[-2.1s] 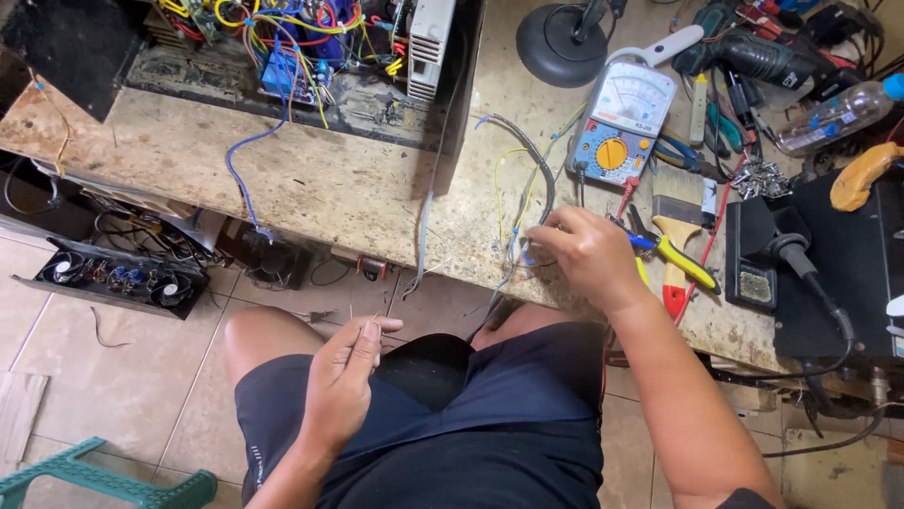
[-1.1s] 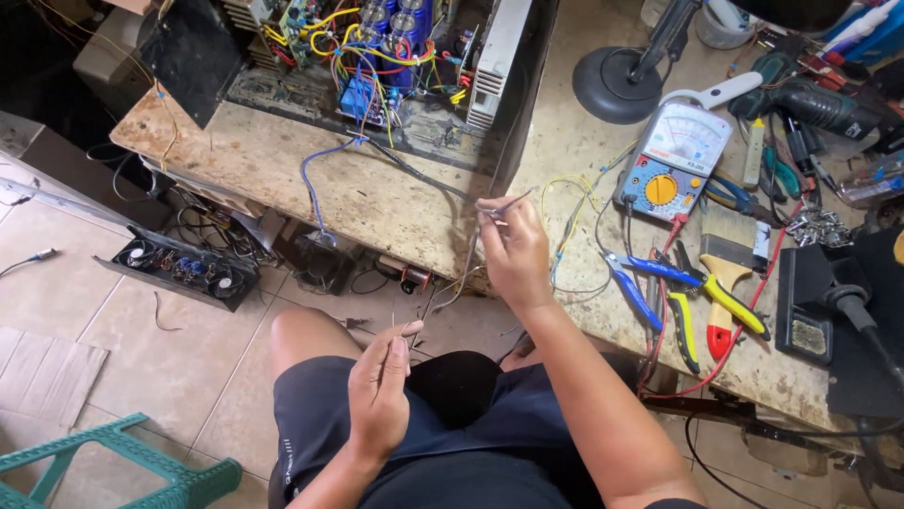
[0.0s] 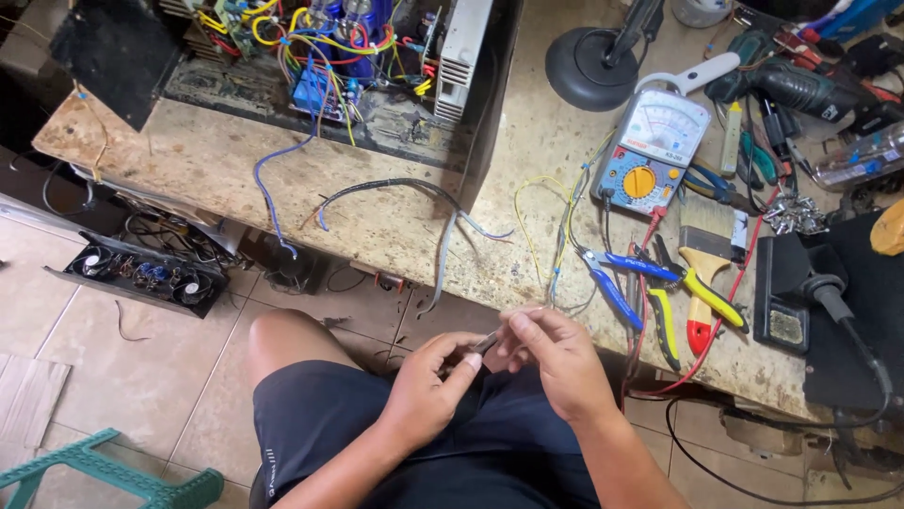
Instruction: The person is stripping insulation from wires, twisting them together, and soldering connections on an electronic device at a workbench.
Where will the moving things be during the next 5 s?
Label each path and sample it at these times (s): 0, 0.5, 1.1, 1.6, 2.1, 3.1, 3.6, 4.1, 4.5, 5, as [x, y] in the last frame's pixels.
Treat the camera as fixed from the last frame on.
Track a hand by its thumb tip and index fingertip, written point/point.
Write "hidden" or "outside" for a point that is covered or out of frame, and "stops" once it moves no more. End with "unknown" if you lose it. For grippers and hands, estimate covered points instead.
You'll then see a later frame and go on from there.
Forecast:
soldering iron: [831, 301] [831, 301] [831, 301] [831, 301] [755, 292] [627, 278] [606, 275] stops
left hand: [479, 358]/[485, 343] [463, 313]/[466, 308] [424, 241]/[428, 244] [439, 252]/[441, 258] [455, 263]/[458, 258] [500, 258]/[501, 263] stops
right hand: [513, 321]/[496, 322] [590, 298]/[576, 299] [797, 331]/[821, 338] [829, 324]/[822, 309] [786, 377]/[831, 341] [650, 284]/[642, 280] [629, 281]/[625, 275] stops

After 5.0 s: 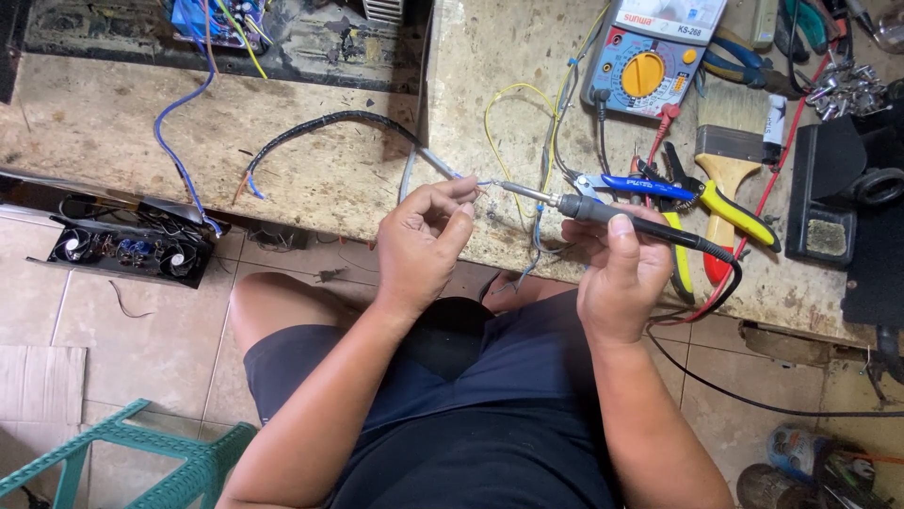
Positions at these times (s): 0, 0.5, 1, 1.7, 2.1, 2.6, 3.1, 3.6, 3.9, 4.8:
soldering iron: [593, 211] [608, 216] outside outside outside outside outside [710, 277] [621, 215] [597, 215]
right hand: [623, 218]/[617, 207] [647, 231]/[640, 218] [901, 335]/outside outside outside outside outside [752, 302]/[738, 272] [661, 227]/[646, 218] [636, 226]/[623, 216]

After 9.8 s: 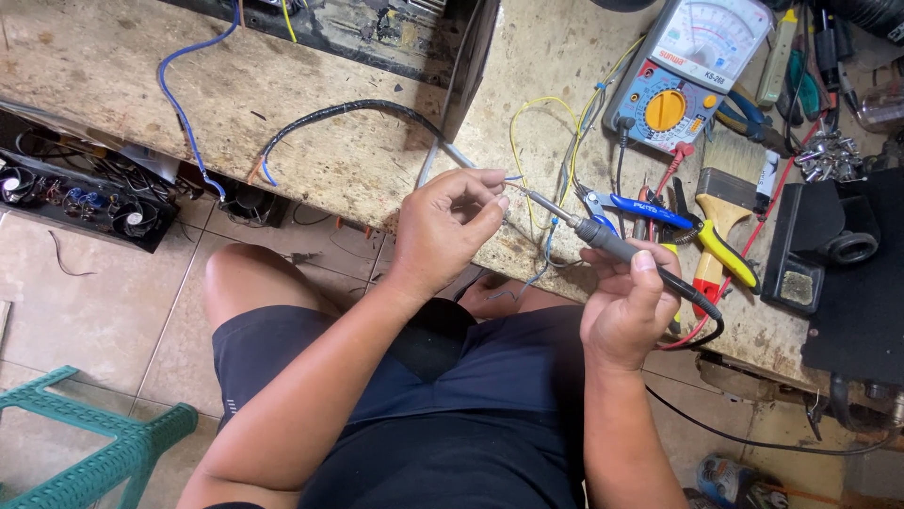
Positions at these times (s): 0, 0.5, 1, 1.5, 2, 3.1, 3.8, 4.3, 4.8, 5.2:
black cable with blue and brown wire ends: [367, 103] [367, 103] [367, 103] [367, 103] [367, 103] [367, 103] [367, 103] [367, 103] [367, 103] [381, 120]
soldering iron: [607, 240] [605, 241] [603, 241] [602, 242] [603, 243] [609, 234] [899, 340] outside [903, 274] [903, 274]
left hand: [499, 205]/[497, 207] [498, 205]/[495, 207] [500, 206]/[497, 206] [500, 203]/[499, 202] [501, 203]/[500, 198] [498, 212]/[487, 216] [424, 360]/[416, 359] [379, 326]/[383, 316] [466, 206]/[474, 187] [504, 190]/[500, 179]
right hand: [646, 256]/[635, 244] [643, 257]/[635, 245] [642, 258]/[635, 245] [643, 258]/[634, 243] [641, 257]/[634, 245] [657, 263]/[651, 243] outside outside [796, 311]/[832, 301] [745, 306]/[762, 297]

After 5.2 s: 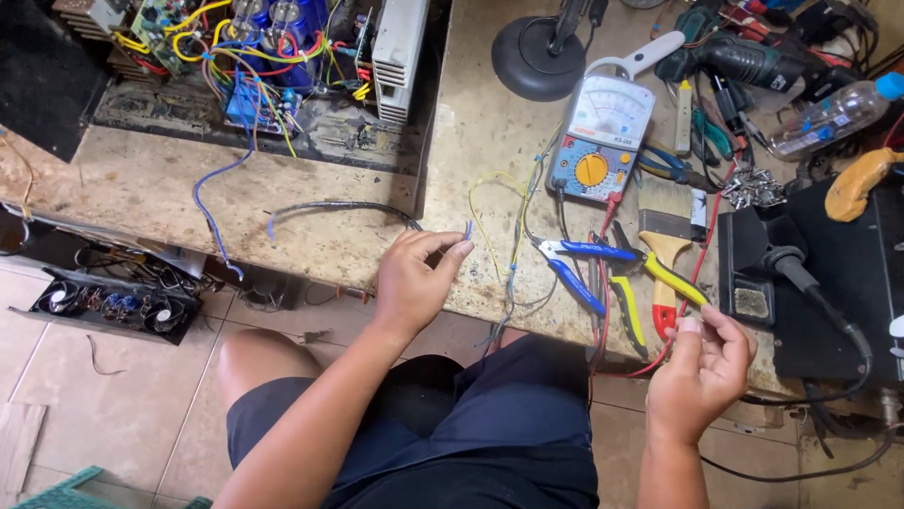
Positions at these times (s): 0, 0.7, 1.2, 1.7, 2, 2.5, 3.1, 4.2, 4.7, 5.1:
black cable with blue and brown wire ends: [370, 206] [386, 218] [395, 221] [414, 217] [413, 219] [390, 405] [443, 352] [421, 393] hidden hidden
yellow-handled wire stripper: [636, 273] [636, 273] [636, 273] [636, 273] [636, 273] [636, 273] [638, 275] [464, 363] [440, 374] [448, 370]
left hand: [468, 247]/[464, 240] [464, 274]/[463, 271] [457, 290]/[458, 270] [336, 267]/[346, 250] [319, 289]/[341, 276] [394, 321]/[407, 306] [462, 290]/[469, 288] [409, 329]/[408, 338] [380, 343]/[382, 336] [391, 348]/[396, 333]
right hand: [693, 322]/[706, 311] [574, 307]/[569, 295] [491, 277]/[488, 271] [514, 234]/[507, 237] [521, 216]/[515, 217] [468, 374]/[471, 355] [614, 327]/[641, 318] [511, 370]/[481, 394] [469, 393]/[432, 382] [462, 382]/[438, 371]

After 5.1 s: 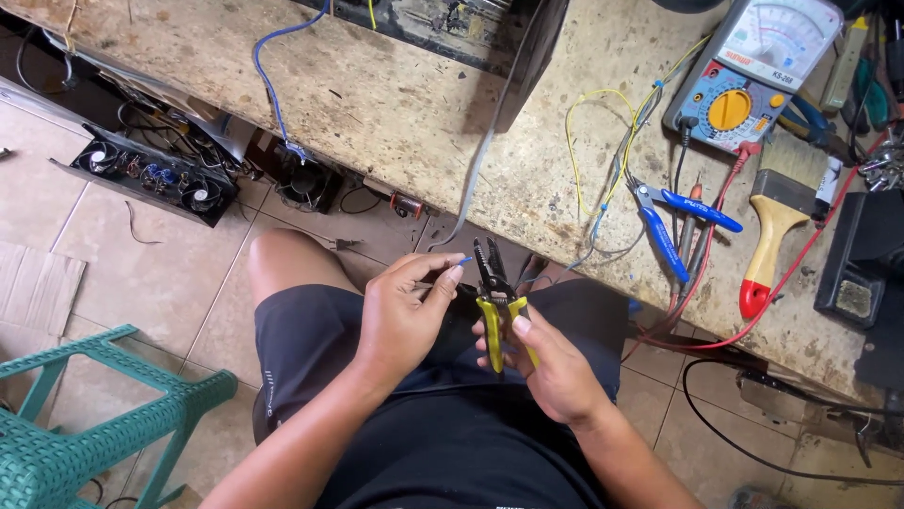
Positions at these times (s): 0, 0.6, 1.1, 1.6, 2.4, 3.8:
left hand: [456, 271]/[463, 257] [476, 271]/[481, 263] [477, 270]/[481, 267] [476, 269]/[480, 268] [498, 283]/[461, 301] [480, 279]/[483, 268]
right hand: [519, 321]/[491, 305] [514, 327]/[487, 314] [512, 331]/[502, 289] [509, 331]/[504, 284] [511, 336]/[494, 303] [528, 334]/[492, 330]

